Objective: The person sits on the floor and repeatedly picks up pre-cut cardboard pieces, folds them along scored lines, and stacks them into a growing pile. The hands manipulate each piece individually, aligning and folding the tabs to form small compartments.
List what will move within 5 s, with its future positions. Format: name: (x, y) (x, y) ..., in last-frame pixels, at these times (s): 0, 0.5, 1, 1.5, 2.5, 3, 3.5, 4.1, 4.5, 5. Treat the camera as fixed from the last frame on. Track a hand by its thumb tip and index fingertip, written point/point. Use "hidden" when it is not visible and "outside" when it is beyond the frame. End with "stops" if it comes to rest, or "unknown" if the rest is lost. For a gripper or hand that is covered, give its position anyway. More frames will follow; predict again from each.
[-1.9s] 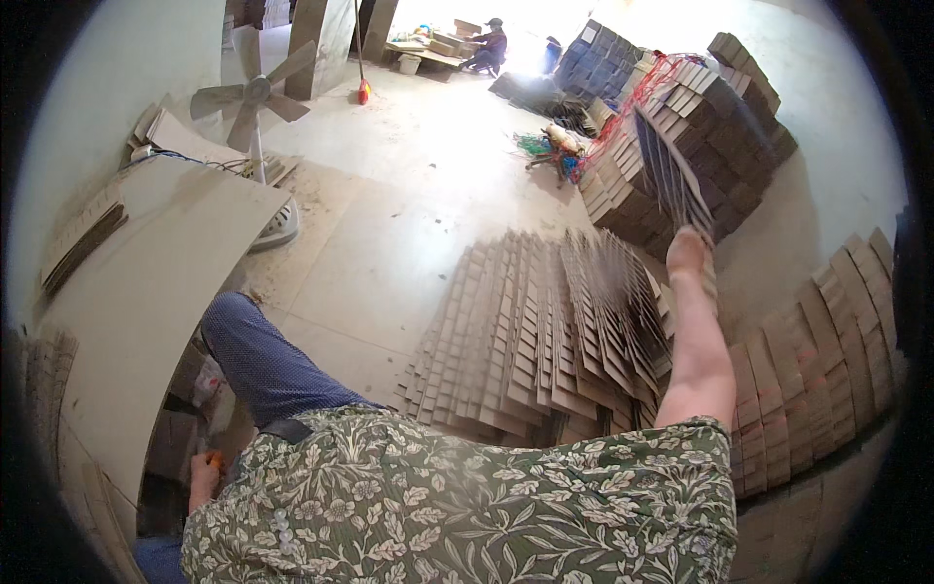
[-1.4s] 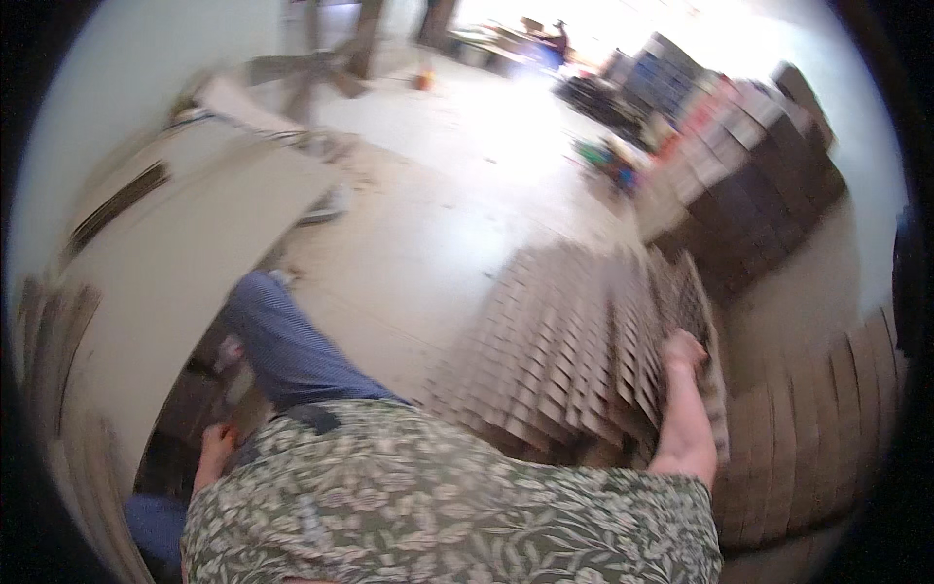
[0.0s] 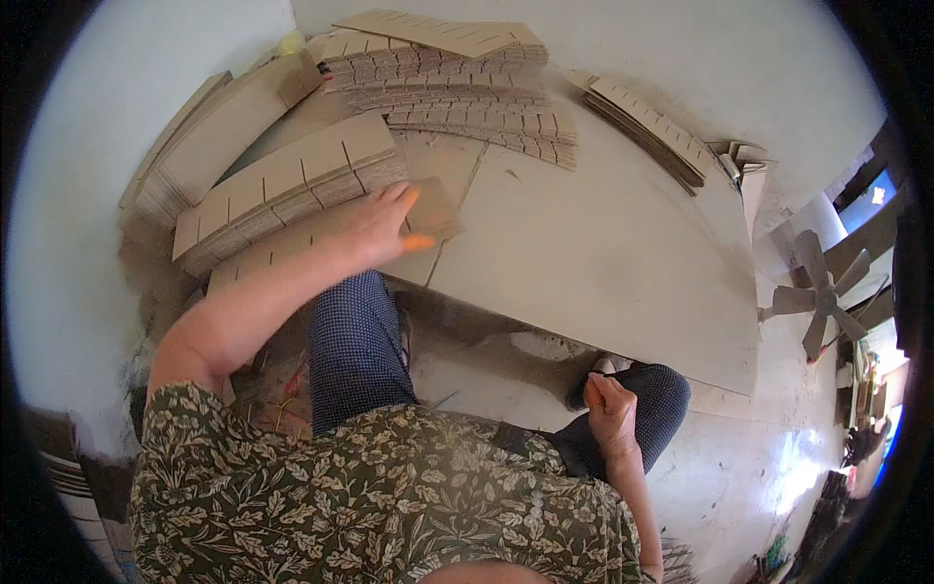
wide cardboard strip with five slots: (321, 238) (333, 252) (518, 280) (586, 265) (619, 264) (616, 267) (623, 244) (659, 229) (623, 234) (607, 234)
cardboard strip with many slots: (430, 32) (430, 32) (430, 32) (433, 22) (416, 232) (402, 217) (421, 240) (488, 337) (486, 360) (510, 359)
left hand: (424, 232)/(410, 197) (397, 225)/(383, 222) (502, 293)/(519, 256) (422, 45)/(421, 31) (484, 270)/(493, 239) (494, 226)/(490, 207) (519, 184)/(502, 194) (611, 283)/(593, 285) (614, 316)/(602, 308) (630, 320)/(610, 318)
right hand: (591, 390)/(591, 379) (594, 376)/(592, 367) (627, 347)/(615, 340) (633, 391)/(636, 377) (637, 376)/(633, 375) (637, 379)/(636, 378) (642, 373)/(640, 371) (661, 346)/(663, 343) (649, 356)/(652, 352) (633, 360)/(643, 349)

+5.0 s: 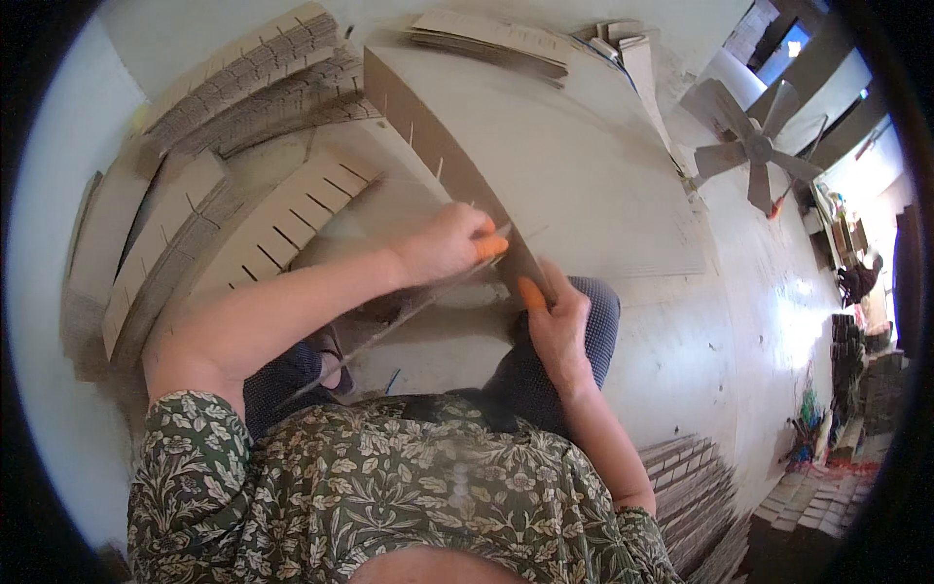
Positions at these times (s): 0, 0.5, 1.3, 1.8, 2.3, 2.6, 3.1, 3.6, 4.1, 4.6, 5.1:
wide cardboard strip with five slots: (448, 168) (429, 180) (422, 138) (431, 155) (459, 167) (441, 147) (441, 163) (454, 156) (449, 185) (509, 187) (516, 160)
cardboard strip with many slots: (387, 328) (422, 331) (400, 334) (421, 340) (431, 335) (427, 341) (427, 342) (420, 344) (422, 348) (463, 332) (485, 317)
cardboard strip with many slots: (280, 231) (280, 231) (292, 236) (340, 302) (371, 304) (373, 299) (382, 298) (349, 301) (349, 306) (422, 293) (445, 286)
cardboard strip with many slots: hidden hidden hidden (304, 200) (273, 223) (297, 243) (334, 284) (345, 271) (340, 257) (423, 264) (447, 264)
left hand: (503, 244)/(486, 249) (414, 217)/(400, 200) (380, 157)/(365, 166) (456, 200)/(449, 204) (358, 190)/(341, 176) (374, 160)/(367, 163) (415, 168)/(410, 171) (419, 153)/(414, 158) (428, 162)/(425, 165) (271, 172)/(281, 173) (266, 191)/(269, 189)
right hand: (527, 282)/(535, 267) (525, 263)/(517, 225) (520, 265)/(506, 211) (527, 263)/(506, 218) (534, 260)/(517, 217) (540, 279)/(522, 230) (537, 279)/(519, 230) (540, 272)/(522, 223) (535, 272)/(511, 226) (562, 247)/(556, 223) (551, 172)/(550, 138)

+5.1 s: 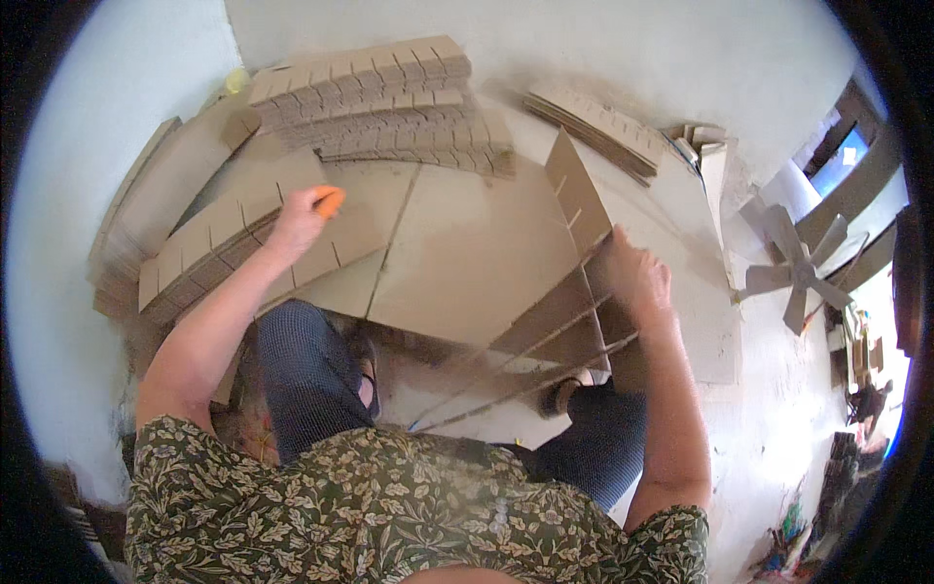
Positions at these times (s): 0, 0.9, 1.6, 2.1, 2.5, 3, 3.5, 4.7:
wide cardboard strip with five slots: (591, 241) (578, 234) (577, 249) (583, 248) (591, 244) (597, 247) (605, 256) (602, 246)
cardboard strip with many slots: (528, 387) (531, 404) (525, 412) (527, 412) (533, 410) (534, 410) (546, 408) (551, 415)
cardboard strip with many slots: (518, 355) (513, 364) (509, 376) (525, 369) (532, 367) (535, 369) (536, 369) (542, 384)
cardboard strip with many slots: (511, 328) (507, 338) (509, 354) (525, 345) (534, 350) (536, 350) (540, 351) (548, 354)
cardboard strip with many slots: (358, 66) (343, 72) (365, 238) (372, 228) (422, 258) (455, 300) (512, 307) (526, 306)
cardboard strip with many slots: hidden hidden hidden hidden hidden hidden (433, 240) (452, 277)
left hand: (339, 200)/(342, 199) (424, 74)/(415, 70) (466, 245)/(461, 217) (457, 203)/(450, 199) (517, 197)/(504, 202) (545, 211)/(538, 219) (531, 186)/(513, 188) (509, 185)/(502, 187)
right hand: (621, 260)/(627, 226) (607, 264)/(608, 262) (608, 273)/(610, 271) (615, 277)/(616, 269) (626, 288)/(624, 274) (627, 286)/(627, 280) (628, 282)/(630, 280) (633, 293)/(632, 277)

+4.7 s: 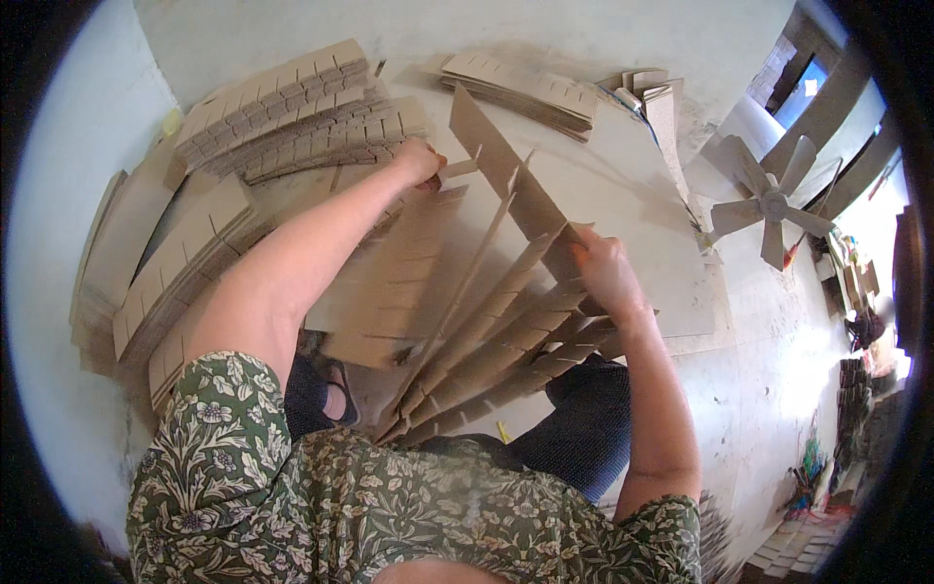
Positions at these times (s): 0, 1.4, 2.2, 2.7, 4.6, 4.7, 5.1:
wide cardboard strip with five slots: (534, 204) (543, 215) (545, 199) (552, 193) (618, 234) stops
cardboard strip with many slots: (511, 385) (513, 382) (527, 377) (536, 356) (543, 338) stops
cardboard strip with many slots: (496, 355) (490, 349) (497, 331) (505, 289) (560, 313) stops
cardboard strip with many slots: (479, 321) (485, 313) (501, 295) (502, 261) (500, 272) stops
cardboard strip with many slots: (460, 277) (467, 278) (486, 250) (490, 236) (495, 248) stops
cardboard strip with many slots: (397, 263) (438, 237) (469, 233) (474, 220) (506, 230) stops
wide cardboard strip with five slots: (278, 266) (278, 266) (278, 266) (236, 314) (642, 175) (641, 181) (617, 180)
left hand: (442, 164)/(436, 166) (410, 168)/(396, 162) (290, 73)/(297, 52) (276, 306)/(264, 283) (432, 228)/(427, 222) (427, 229)/(421, 224) (410, 289)/(412, 257)
right hand: (576, 247)/(572, 231) (579, 233)/(579, 231) (580, 216)/(581, 213) (568, 189)/(570, 183) (694, 318)/(697, 304) (687, 318)/(690, 305) (677, 299)/(675, 288)

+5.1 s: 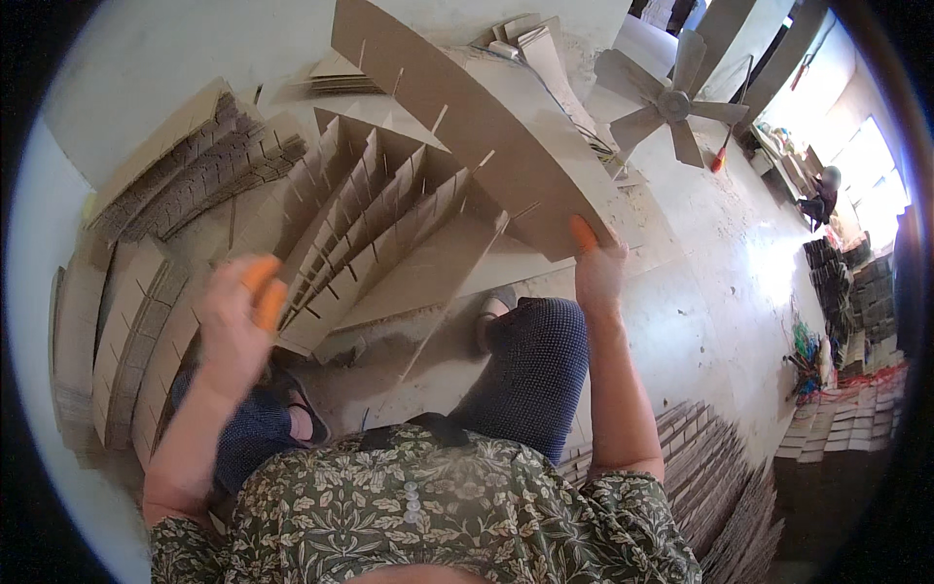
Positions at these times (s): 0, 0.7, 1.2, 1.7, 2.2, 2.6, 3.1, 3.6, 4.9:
cardboard strip with many slots: (452, 299) (420, 296) (430, 296) (429, 292) (416, 304) (409, 337) hidden hidden (409, 346)
cardboard strip with many slots: (376, 263) (376, 263) (376, 263) (376, 263) (376, 263) (376, 263) (376, 263) hidden (339, 308)
cardboard strip with many slots: (306, 187) (306, 187) (306, 187) (306, 187) (306, 187) (306, 187) (306, 193) (282, 197) (246, 183)
wide cardboard strip with five slots: (474, 124) (465, 138) (462, 151) (456, 162) (446, 159) (457, 161) (453, 165) (449, 184) (429, 171)
left hand: (286, 293)/(278, 262) (345, 350)/(342, 341) (346, 355)/(340, 348) (346, 352)/(343, 338) (350, 348)/(348, 337) (315, 253)/(305, 241) (322, 204)/(312, 210) (345, 199)/(336, 192) (419, 220)/(409, 208)
right hand: (576, 222)/(571, 213) (572, 227)/(567, 216) (566, 229)/(563, 220) (571, 222)/(566, 215) (568, 245)/(566, 244) (576, 256)/(574, 257) (578, 254)/(577, 253) (553, 266)/(550, 260) (527, 252)/(530, 234)

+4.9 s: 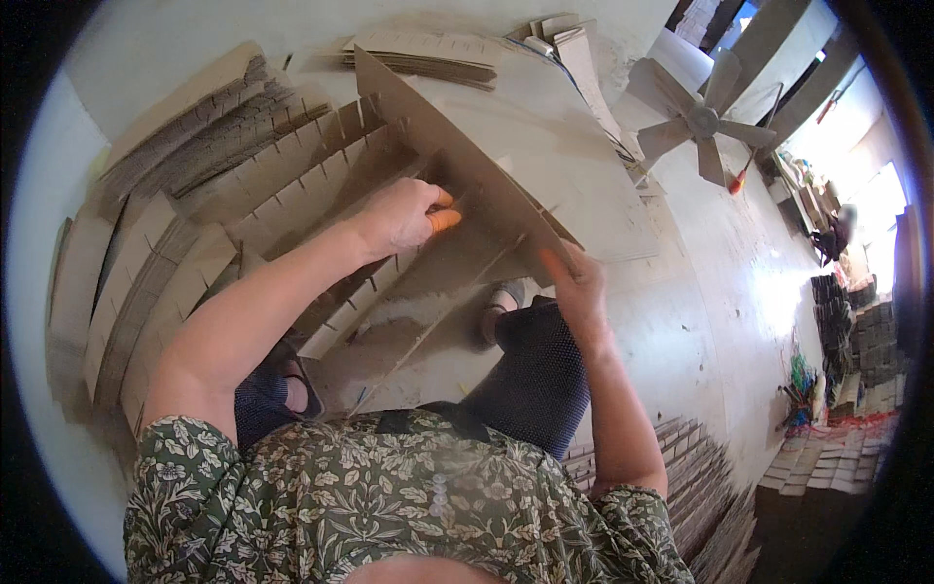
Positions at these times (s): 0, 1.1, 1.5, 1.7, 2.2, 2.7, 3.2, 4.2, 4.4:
wide cardboard strip with five slots: hidden hidden hidden hidden hidden (424, 190) (458, 191) (447, 191) (448, 187)
cardboard strip with many slots: (430, 333) (441, 338) (443, 350) (438, 342) (436, 344) (456, 324) (473, 308) (491, 315) (493, 312)
cardboard strip with many slots: (372, 292) (399, 295) (403, 303) (395, 305) (404, 306) (407, 286) (418, 274) (468, 251) (475, 250)
cardboard strip with many slots: hidden (365, 259) (361, 262) (353, 258) (344, 265) (363, 255) (382, 244) (402, 242) (408, 239)
cardboard strip with many slots: hidden (334, 216) (332, 216) (325, 213) (312, 220) (319, 219) (332, 211) (361, 206) (366, 205)
cardboard strip with many slots: (285, 161) (278, 178) (301, 176) (311, 178) (298, 193) (294, 189) (297, 186) (327, 184) (331, 183)
wide cardboard strip with five slots: (467, 168) (460, 178) (463, 179) (453, 176) (449, 180) (463, 167) (475, 171) (490, 158) (494, 156)
left hand: (448, 212)/(439, 200) (388, 155)/(376, 141) (378, 127)/(367, 108) (373, 130)/(367, 124) (348, 143)/(342, 146) (253, 182)/(262, 184) (223, 310)/(233, 303) (273, 340)/(277, 328) (217, 314)/(212, 303)
right hand: (548, 255)/(553, 238) (557, 269)/(546, 233) (561, 273)/(551, 236) (559, 272)/(549, 232) (569, 263)/(548, 223) (560, 237)/(543, 205) (549, 244)/(559, 209) (579, 255)/(582, 252) (589, 240)/(584, 243)

